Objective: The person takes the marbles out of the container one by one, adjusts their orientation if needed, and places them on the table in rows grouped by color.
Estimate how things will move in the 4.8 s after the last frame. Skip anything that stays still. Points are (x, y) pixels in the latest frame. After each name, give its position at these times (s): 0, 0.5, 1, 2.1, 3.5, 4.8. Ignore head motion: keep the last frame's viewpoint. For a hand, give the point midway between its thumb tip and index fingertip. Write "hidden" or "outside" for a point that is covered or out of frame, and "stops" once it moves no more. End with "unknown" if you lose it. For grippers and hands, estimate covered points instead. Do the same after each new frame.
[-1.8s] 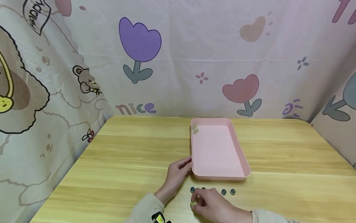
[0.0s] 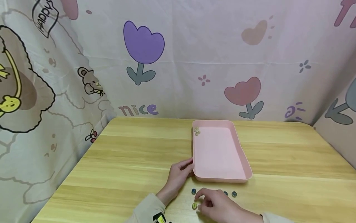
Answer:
right hand: (194, 207) (202, 175) (211, 147) (220, 143) (217, 136) (201, 125)

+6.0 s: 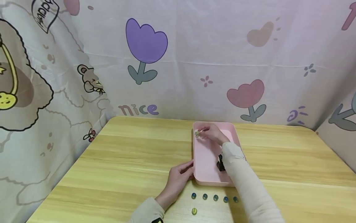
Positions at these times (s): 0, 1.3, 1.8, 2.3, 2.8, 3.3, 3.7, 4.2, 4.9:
right hand: (196, 134) (194, 137) (194, 137) (194, 135) (195, 133) (195, 133) (197, 131) (198, 129) (196, 125)

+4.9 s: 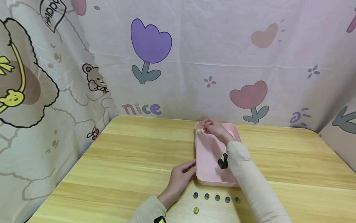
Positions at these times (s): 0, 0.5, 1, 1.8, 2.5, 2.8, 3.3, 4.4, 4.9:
yellow glass marble: (202, 125) (203, 123) (206, 123) (210, 124) (213, 134) (214, 141) (214, 150) (206, 173) (207, 181)
right hand: (199, 125) (200, 123) (203, 124) (207, 125) (210, 137) (211, 144) (212, 153) (203, 176) (205, 185)

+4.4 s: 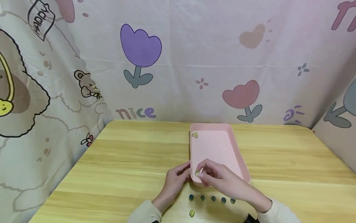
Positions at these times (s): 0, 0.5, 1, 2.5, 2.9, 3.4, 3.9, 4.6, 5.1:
yellow glass marble: (197, 174) (199, 183) (199, 191) (202, 219) (200, 216) stops
right hand: (195, 178) (197, 186) (198, 196) (198, 218) (196, 218) stops

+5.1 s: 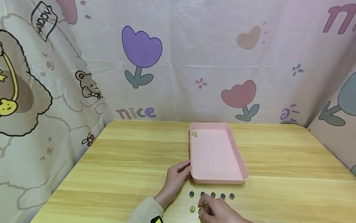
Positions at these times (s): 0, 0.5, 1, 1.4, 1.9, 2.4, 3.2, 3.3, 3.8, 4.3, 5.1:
right hand: (195, 215) (197, 214) (200, 198) (197, 164) (195, 139) (202, 138) (207, 138) (208, 138) (203, 132) (199, 130) (194, 133)

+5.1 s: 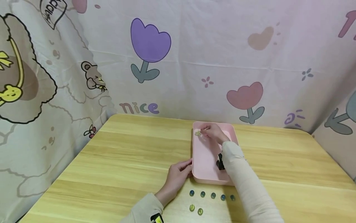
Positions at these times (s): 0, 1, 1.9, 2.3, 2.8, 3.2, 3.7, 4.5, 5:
yellow glass marble: (200, 134) (200, 134) (204, 120) (207, 118) (211, 128) (212, 131) (213, 139) (214, 153) (213, 163)
right hand: (198, 132) (197, 136) (201, 120) (203, 119) (207, 129) (208, 133) (210, 141) (211, 156) (210, 165)

